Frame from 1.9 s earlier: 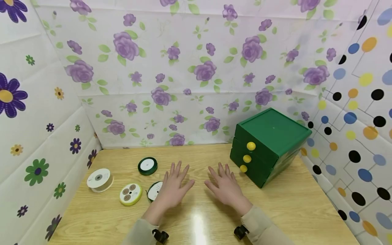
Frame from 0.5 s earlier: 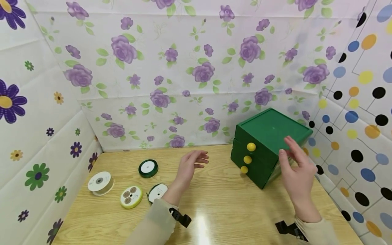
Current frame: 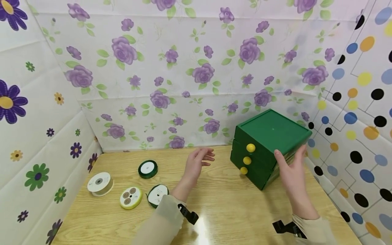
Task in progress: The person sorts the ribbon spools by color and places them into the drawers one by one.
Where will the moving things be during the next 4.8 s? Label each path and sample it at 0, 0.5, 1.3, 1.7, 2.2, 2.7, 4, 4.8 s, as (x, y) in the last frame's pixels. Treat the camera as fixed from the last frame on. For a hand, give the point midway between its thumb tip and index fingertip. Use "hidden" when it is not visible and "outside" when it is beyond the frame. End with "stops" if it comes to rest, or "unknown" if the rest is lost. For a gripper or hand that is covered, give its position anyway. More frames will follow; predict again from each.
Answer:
green plastic drawer cabinet: (269, 146) (269, 147) (257, 150) (250, 152) (233, 157) (219, 158) (210, 150) (209, 149)
green top drawer with yellow knob: (255, 148) (254, 148) (248, 152) (243, 157) (233, 168) (220, 169) (212, 160) (211, 159)
left hand: (208, 148) (205, 150) (203, 148) (206, 147) (201, 145) (191, 149) (184, 143) (182, 143)
right hand: (287, 146) (284, 147) (279, 146) (274, 148) (258, 148) (241, 146) unknown

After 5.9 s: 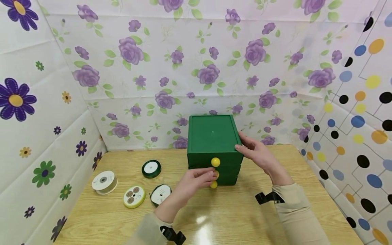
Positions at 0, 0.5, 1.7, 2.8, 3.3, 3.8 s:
green top drawer with yellow knob: (215, 160) (215, 160) (216, 159) (217, 169) (218, 173) (219, 175)
left hand: (212, 169) (212, 164) (216, 162) (217, 179) (218, 185) (219, 190)

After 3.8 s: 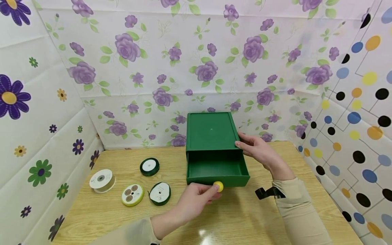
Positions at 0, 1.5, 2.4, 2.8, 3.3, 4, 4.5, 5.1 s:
left hand: (218, 187) (205, 201) (166, 187) (164, 191) stops

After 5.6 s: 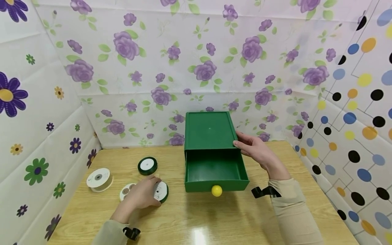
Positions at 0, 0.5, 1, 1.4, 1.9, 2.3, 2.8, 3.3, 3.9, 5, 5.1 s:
green ribbon spool with wide white label: (159, 192) (160, 191) (160, 185) (160, 173) (168, 164) (186, 159) (208, 157) (220, 161) (228, 165) (230, 169) (230, 169)
left hand: (160, 190) (161, 189) (163, 182) (163, 170) (170, 161) (188, 157) (210, 156) (221, 160) (228, 164) (228, 167) (228, 167)

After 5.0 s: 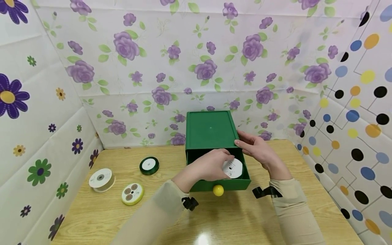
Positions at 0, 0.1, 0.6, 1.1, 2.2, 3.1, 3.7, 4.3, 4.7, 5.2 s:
left hand: (230, 166) (229, 167) (228, 167) (226, 163) (226, 159) (198, 155) (177, 153) (162, 164) (156, 172) (151, 169)

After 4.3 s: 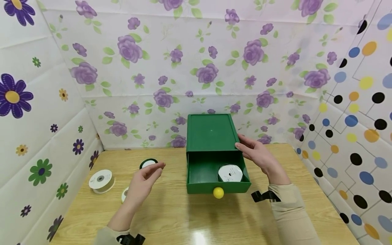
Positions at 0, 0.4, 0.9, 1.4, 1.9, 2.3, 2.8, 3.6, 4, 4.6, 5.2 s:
left hand: (163, 165) (156, 173) (151, 171) (152, 164) (153, 163) (152, 164) (152, 165) stops

